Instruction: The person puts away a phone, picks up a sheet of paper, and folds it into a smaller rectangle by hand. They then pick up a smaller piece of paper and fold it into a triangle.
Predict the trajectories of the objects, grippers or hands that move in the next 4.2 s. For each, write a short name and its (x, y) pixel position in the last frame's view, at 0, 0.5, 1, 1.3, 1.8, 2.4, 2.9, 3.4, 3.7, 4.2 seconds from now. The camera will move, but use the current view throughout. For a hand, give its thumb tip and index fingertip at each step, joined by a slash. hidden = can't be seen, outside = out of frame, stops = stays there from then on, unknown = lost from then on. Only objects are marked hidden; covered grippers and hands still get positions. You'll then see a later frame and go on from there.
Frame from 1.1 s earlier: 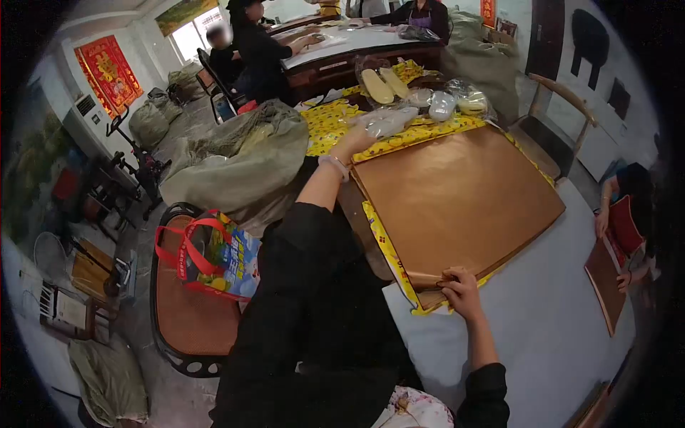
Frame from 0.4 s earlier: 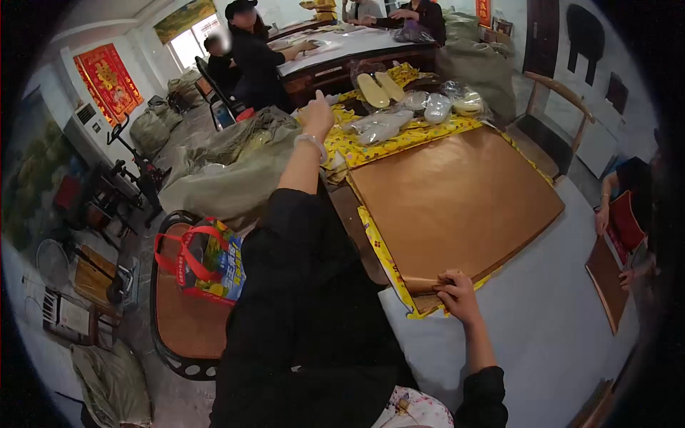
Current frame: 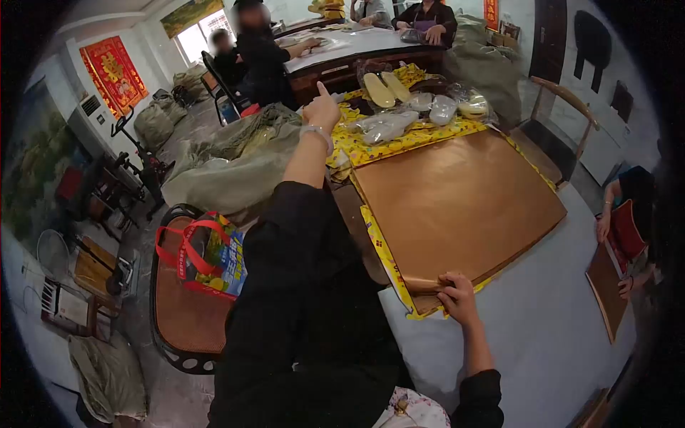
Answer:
large brown paper sheets: (459, 203) (460, 205) (458, 206) (456, 207) (462, 205) (475, 213) (462, 213) (459, 207) stops
left hand: (329, 110)/(317, 87) (408, 268)/(417, 262) (409, 290)/(419, 281) (414, 284)/(417, 279) (415, 273)/(417, 272) (412, 267)/(407, 272) (414, 268)/(414, 266) stops
right hand: (440, 297)/(440, 290) (440, 293)/(442, 290) (440, 292)/(442, 288) (441, 291)/(442, 286) (441, 288)/(442, 284) (439, 280)/(441, 276) (442, 272)/(442, 272) (441, 274)/(443, 271) (442, 294)/(440, 286) (435, 302)/(432, 294)

